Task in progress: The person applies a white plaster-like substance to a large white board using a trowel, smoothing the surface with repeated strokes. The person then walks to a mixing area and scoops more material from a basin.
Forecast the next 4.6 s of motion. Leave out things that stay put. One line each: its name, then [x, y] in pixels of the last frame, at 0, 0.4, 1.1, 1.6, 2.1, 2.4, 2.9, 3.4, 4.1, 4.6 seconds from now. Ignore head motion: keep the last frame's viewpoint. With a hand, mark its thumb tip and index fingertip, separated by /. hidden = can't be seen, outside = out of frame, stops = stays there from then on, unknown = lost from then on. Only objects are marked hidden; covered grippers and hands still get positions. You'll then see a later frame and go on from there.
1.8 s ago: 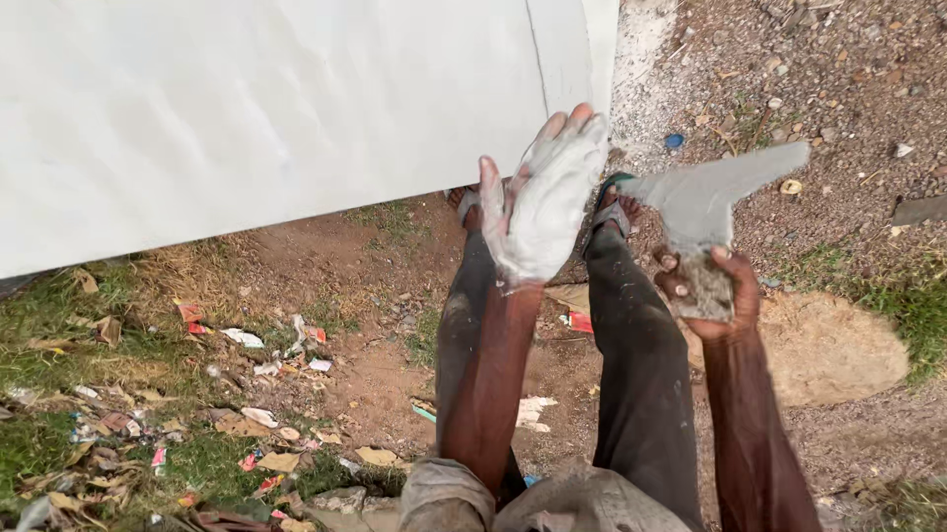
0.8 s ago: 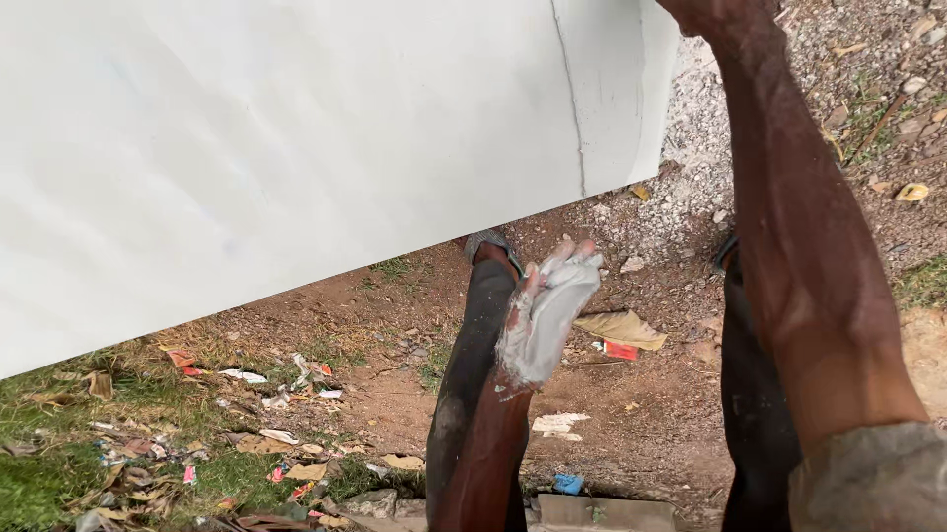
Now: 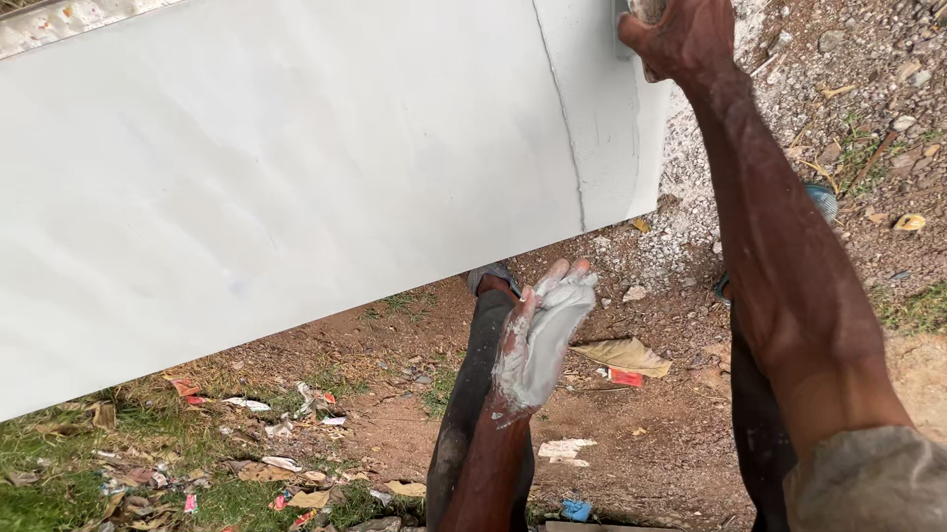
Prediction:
plaster-covered wide-blade trowel: [645, 6] outside [638, 1] [629, 4] [622, 67] [618, 100] [614, 211] [611, 230] [684, 382] [668, 218]
left hand: [532, 291]/[567, 267] [537, 280]/[570, 254] [521, 284]/[556, 255] [523, 278]/[565, 250] [521, 287]/[554, 256] [515, 290]/[550, 259] [518, 333]/[549, 294] [509, 333]/[541, 296] [520, 325]/[586, 296] [459, 304]/[516, 256]
right hand: [634, 20]/outside [640, 64]/[661, 5] outside/[644, 21] [627, 8]/outside [617, 37]/[628, 4] [610, 147]/[632, 87] [601, 245]/[627, 203] [596, 264]/[619, 229] [672, 448]/[668, 368] [671, 273]/[674, 207]

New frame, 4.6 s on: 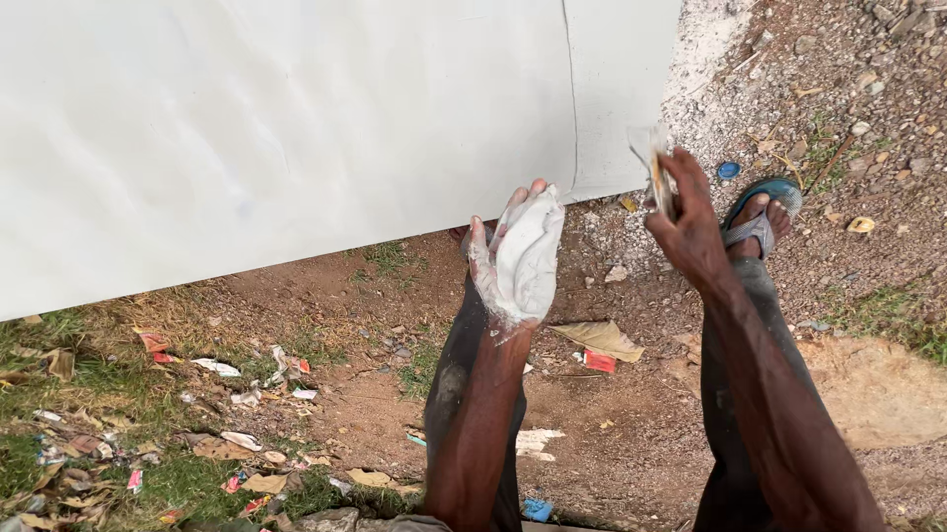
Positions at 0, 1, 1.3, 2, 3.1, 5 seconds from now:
plaster-covered wide-blade trowel: [658, 170] [587, 29] outside hidden [705, 274] [635, 61]
left hand: [470, 220]/[524, 186] [464, 194]/[510, 171] [463, 191]/[507, 170] [438, 193]/[485, 168] [501, 227]/[575, 201] [437, 186]/[509, 159]
right hand: [658, 220]/[664, 160] outside [565, 6]/outside [551, 15]/[559, 1] [722, 334]/[673, 265] [633, 72]/[643, 37]

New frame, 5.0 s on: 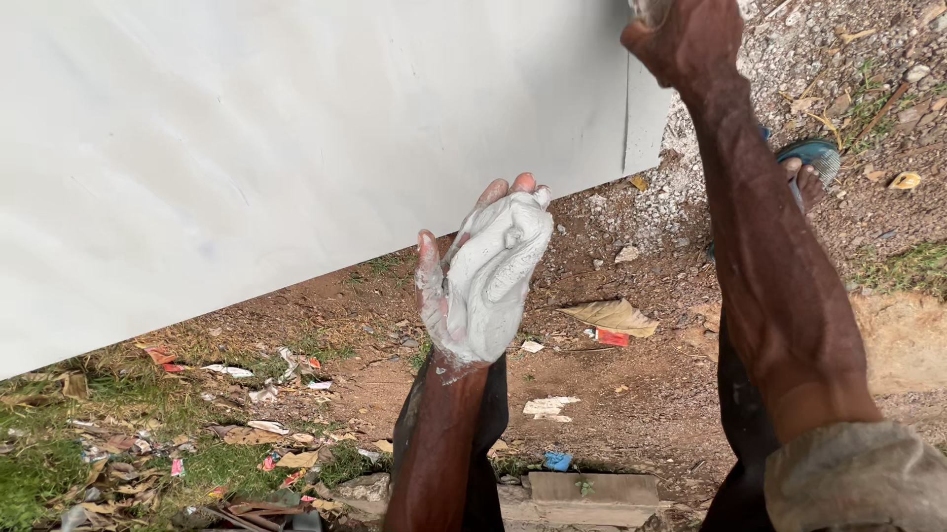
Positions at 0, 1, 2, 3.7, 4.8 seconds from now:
plaster-covered wide-blade trowel: [648, 9] [678, 327] [692, 13] hidden [819, 262]
left hand: [414, 234]/[500, 183] [529, 263]/[626, 224] [499, 221]/[592, 177] [457, 208]/[540, 163] [479, 228]/[560, 184]
right hand: [646, 24]/outside [675, 396]/[673, 331] [700, 72]/outside unknown

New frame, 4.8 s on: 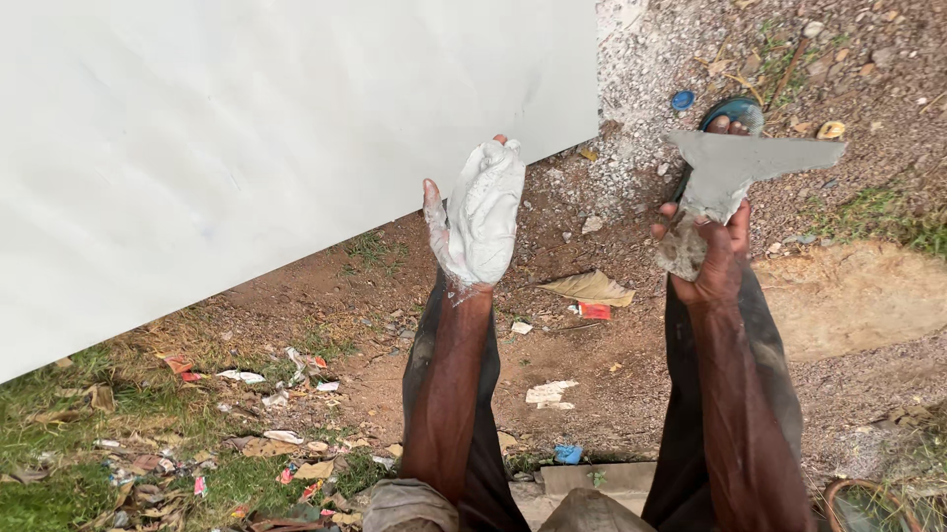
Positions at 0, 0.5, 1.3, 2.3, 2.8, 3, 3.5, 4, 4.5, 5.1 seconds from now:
plaster-covered wide-blade trowel: [713, 189] outside hidden hidden hidden hidden hidden hidden hidden hidden
left hand: [422, 179]/[488, 141] [596, 342]/[713, 253] unknown
right hand: [698, 215]/[722, 177] outside unknown

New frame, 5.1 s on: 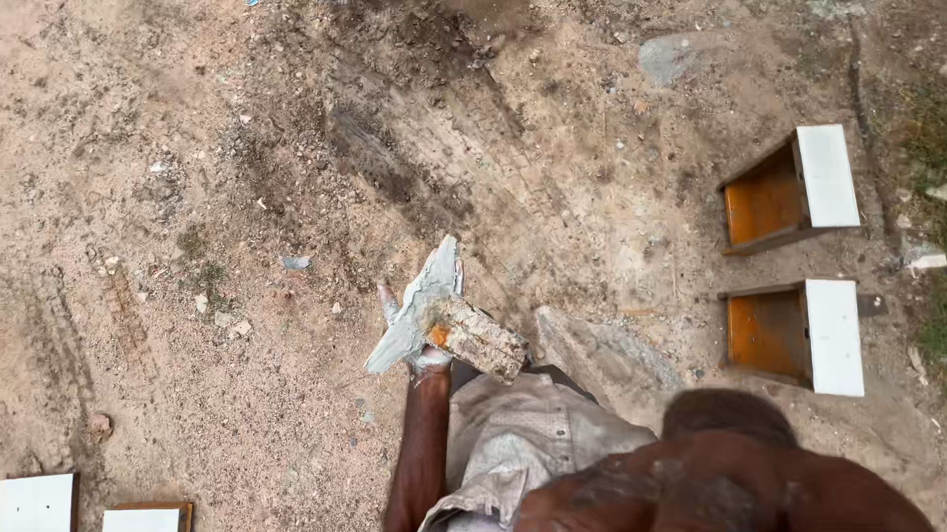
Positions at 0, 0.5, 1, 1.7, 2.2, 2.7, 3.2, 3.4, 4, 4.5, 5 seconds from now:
plaster-covered wide-blade trowel: [440, 318] outside outside outside outside outside outside outside outside outside outside
left hand: [400, 270]/[447, 236] outside outside outside outside outside outside outside outside outside outside
right hand: [663, 331]/[534, 261] outside outside outside outside outside outside outside outside outside outside

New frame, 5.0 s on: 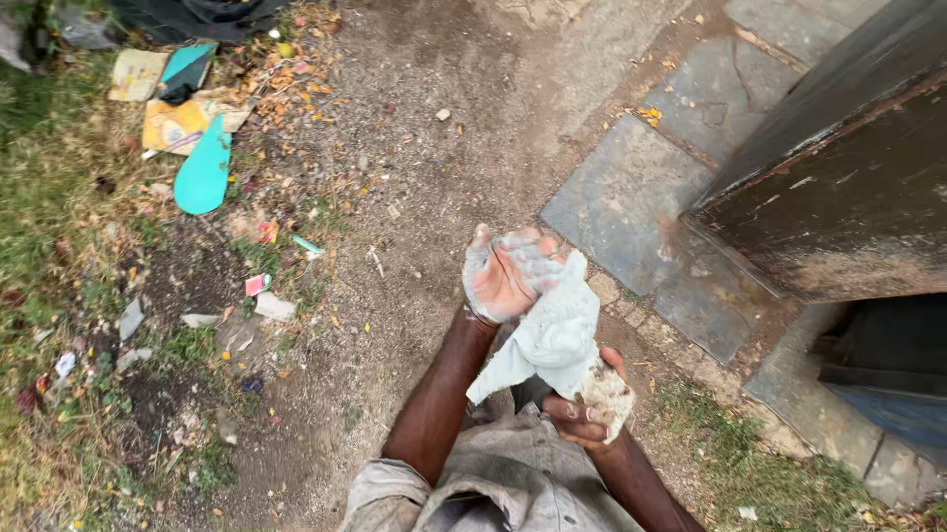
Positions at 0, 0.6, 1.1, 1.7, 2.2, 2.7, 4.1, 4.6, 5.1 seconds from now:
plaster-covered wide-blade trowel: [562, 347] outside outside outside outside outside outside outside outside
left hand: [476, 228]/[522, 239] outside outside outside outside outside outside outside outside
right hand: [608, 346]/[553, 347] outside outside outside outside outside outside outside outside

